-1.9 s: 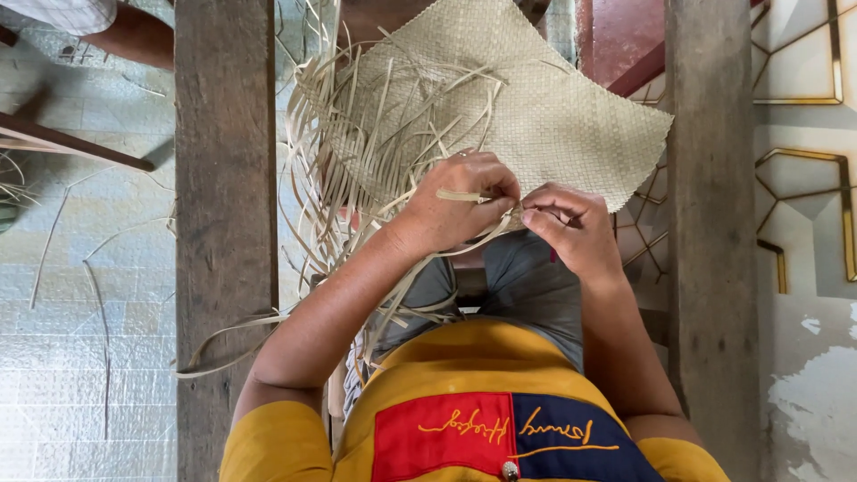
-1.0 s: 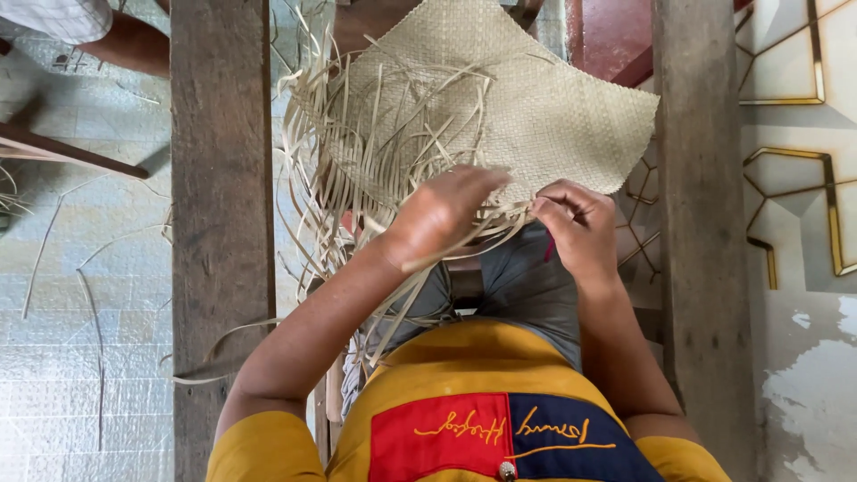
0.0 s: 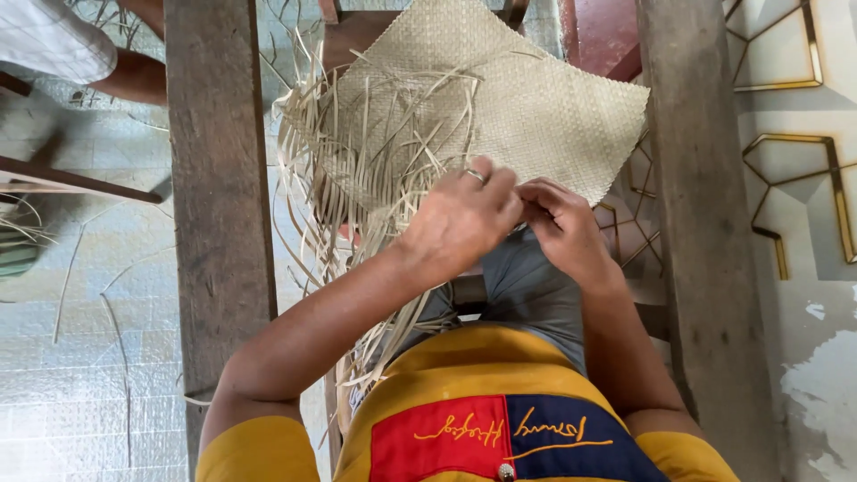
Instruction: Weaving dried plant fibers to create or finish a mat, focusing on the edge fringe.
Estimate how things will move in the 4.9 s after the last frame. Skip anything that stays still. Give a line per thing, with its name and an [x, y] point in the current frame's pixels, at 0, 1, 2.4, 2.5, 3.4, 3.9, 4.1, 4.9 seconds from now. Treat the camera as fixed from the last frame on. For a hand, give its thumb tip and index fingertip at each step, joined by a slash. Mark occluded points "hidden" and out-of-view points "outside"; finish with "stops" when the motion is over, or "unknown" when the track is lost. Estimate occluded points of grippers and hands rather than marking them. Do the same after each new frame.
small pink weaving tool: hidden [563, 218] hidden hidden [517, 190] [553, 194] [570, 195] hidden
left hand: [509, 201]/[509, 201] [500, 201]/[505, 200] [479, 201]/[476, 205] [477, 201]/[475, 205] [484, 205]/[476, 213] [485, 200]/[485, 207] [486, 200]/[488, 208] [497, 210]/[498, 213]
right hand: [516, 195]/[511, 203] [511, 205]/[509, 202] [482, 168]/[486, 184] [487, 185]/[489, 192] [494, 204]/[498, 201] [498, 199]/[498, 200] [481, 227]/[476, 233] [503, 207]/[503, 204]

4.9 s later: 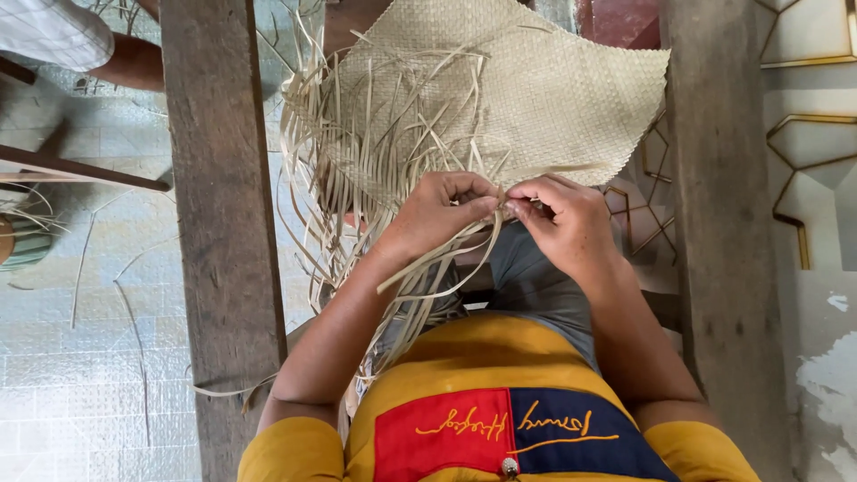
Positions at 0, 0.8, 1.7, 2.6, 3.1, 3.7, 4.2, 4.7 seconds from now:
woven straw mat with loose fringe: [479, 96] [472, 96] [468, 98] [470, 99] [467, 101] [461, 105] [461, 107] [472, 104]
small pink weaving tool: hidden hidden hidden [596, 113] [580, 151] [563, 193] [532, 181] hidden
left hand: [501, 202]/[502, 204] [494, 195]/[502, 190] [486, 187]/[497, 181] [501, 193]/[504, 186] [508, 185]/[508, 178] [499, 197]/[505, 188] [499, 216]/[504, 206] [467, 205]/[467, 197]
right hand: [507, 198]/[507, 195] [505, 170]/[502, 173] [502, 154]/[506, 165] [524, 160]/[521, 169] [525, 169]/[537, 179] [504, 180]/[542, 195] [484, 178]/[499, 171] [475, 190]/[469, 193]

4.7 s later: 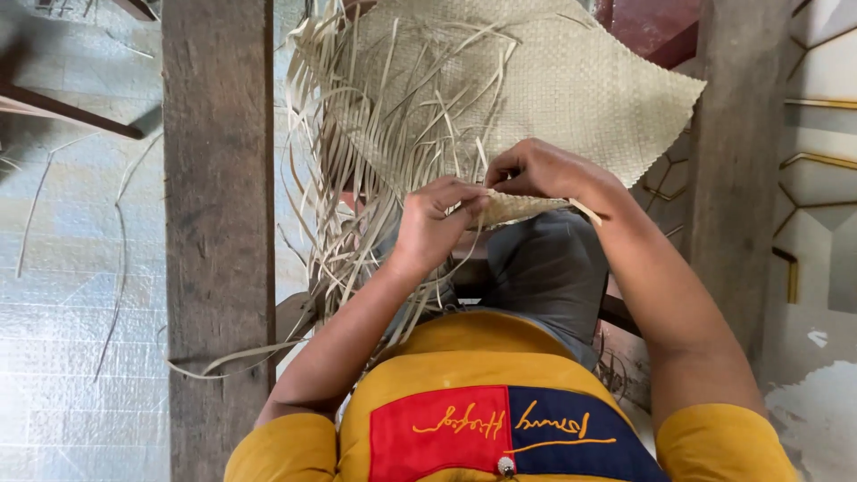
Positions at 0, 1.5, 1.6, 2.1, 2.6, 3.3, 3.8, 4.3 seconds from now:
small pink weaving tool: hidden hidden [546, 195] hidden hidden hidden [537, 243] [540, 249]
left hand: [488, 202]/[490, 195] [482, 198]/[476, 203] [488, 199]/[482, 204] [491, 214]/[502, 218] [499, 217]/[508, 210] [492, 213]/[501, 209] [488, 202]/[496, 204] [491, 204]/[497, 225]
right hand: [492, 187]/[485, 189] [483, 204]/[493, 208] [472, 222]/[486, 227] [498, 233]/[504, 240] [508, 240]/[517, 248] [510, 201]/[511, 204] [508, 199]/[507, 202] [512, 214]/[510, 216]

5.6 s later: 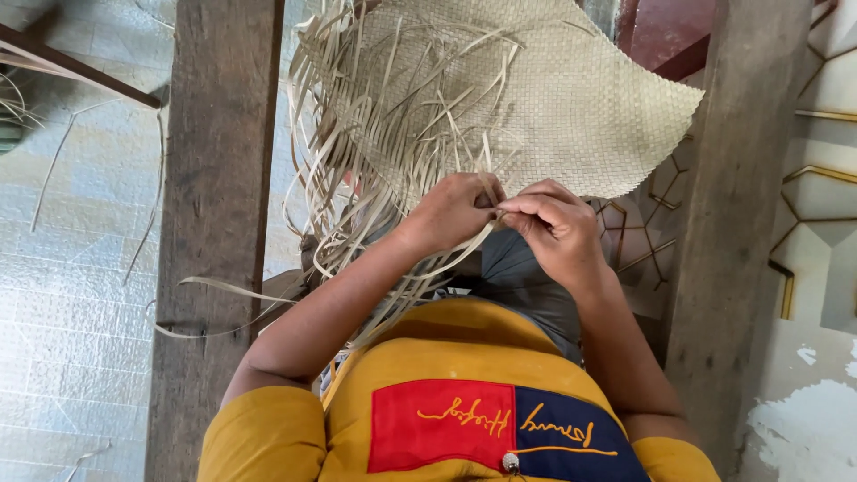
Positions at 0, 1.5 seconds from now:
left hand: [504, 209]/[501, 211] [488, 202]/[499, 190]

